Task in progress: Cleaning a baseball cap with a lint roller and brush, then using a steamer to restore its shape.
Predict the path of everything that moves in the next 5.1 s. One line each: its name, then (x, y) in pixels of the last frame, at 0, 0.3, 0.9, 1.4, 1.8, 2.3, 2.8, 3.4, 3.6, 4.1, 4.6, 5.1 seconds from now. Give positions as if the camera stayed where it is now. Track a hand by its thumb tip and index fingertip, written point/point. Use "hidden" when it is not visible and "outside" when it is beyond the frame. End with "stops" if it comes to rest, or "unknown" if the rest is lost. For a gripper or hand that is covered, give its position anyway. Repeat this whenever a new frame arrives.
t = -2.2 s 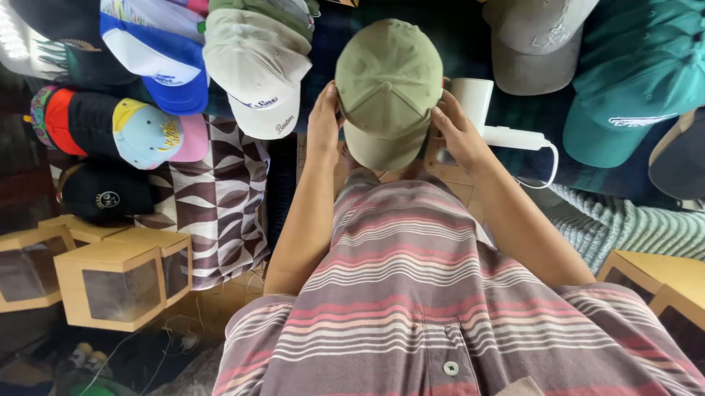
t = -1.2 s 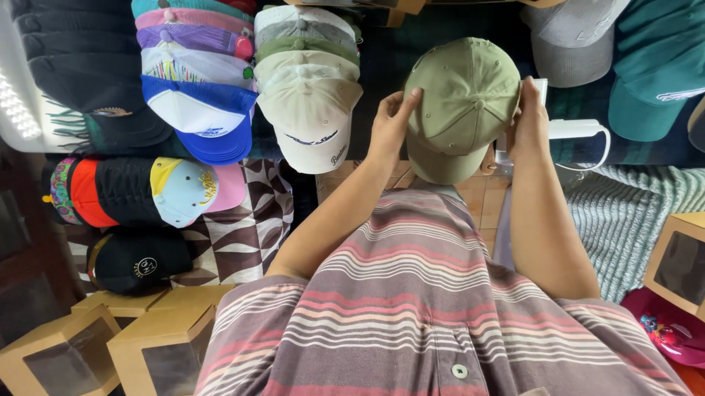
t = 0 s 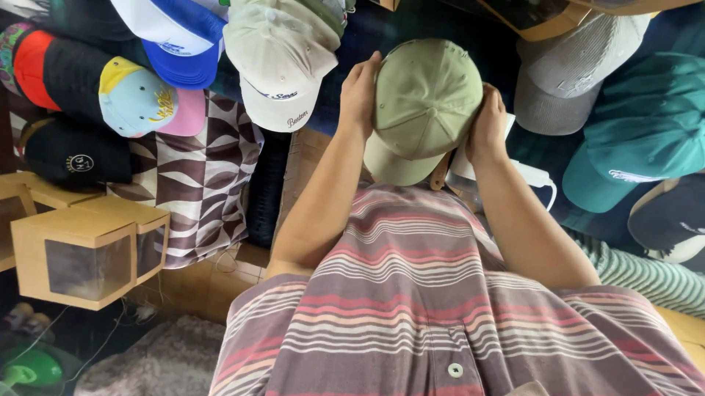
olive green baseball cap: (424, 108) (420, 109) (418, 114) (419, 116) (416, 119) (409, 117) (416, 110) (466, 182) (507, 218) (568, 248) (574, 162) (562, 111)
left hand: (377, 56)/(384, 63) (373, 56)/(382, 64) (367, 61)/(373, 72) (358, 61)/(379, 71) (354, 64)/(374, 70) (357, 136)/(356, 113) (356, 128)/(359, 86) (419, 143)/(443, 110) (483, 181)/(504, 156) (578, 219)/(580, 202) (530, 183)/(537, 151) (540, 166)/(517, 127)
right hand: (489, 90)/(476, 80) (481, 82)/(468, 91) (475, 76)/(469, 81) (477, 80)/(471, 80) (495, 85)/(483, 85) (453, 153)/(459, 139) (451, 173)/(463, 156) (565, 183)/(558, 153) (660, 202)/(637, 165) outside (656, 218)/(629, 180) (584, 166)/(602, 150)

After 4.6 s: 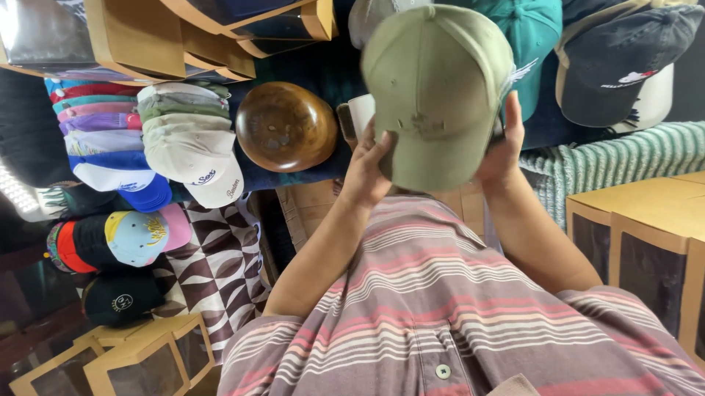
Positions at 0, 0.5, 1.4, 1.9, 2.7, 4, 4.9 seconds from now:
olive green baseball cap: (435, 96) (422, 63) (399, 60) (392, 57) (406, 65) stops
left hand: (388, 133)/(384, 106) (405, 115)/(385, 97) (426, 101)/(391, 89) (412, 108)/(388, 88) (368, 75)/(344, 63) outside outside
right hand: (519, 97)/(471, 82) (471, 93)/(479, 71) (441, 83)/(447, 66) (431, 73)/(444, 60) (437, 75)/(451, 56) outside outside

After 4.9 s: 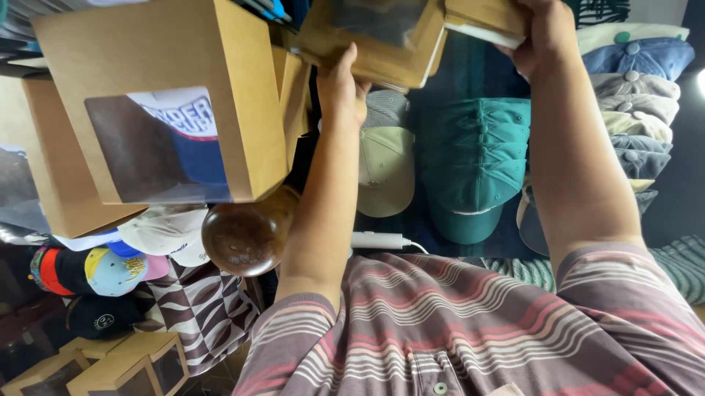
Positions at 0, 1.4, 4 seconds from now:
stack of flattened cardboard window boxes: (408, 31) (446, 51) (283, 354)
left hand: (351, 46)/(339, 42) (261, 213)/(246, 203) outside
right hand: outside (534, 17)/outside outside

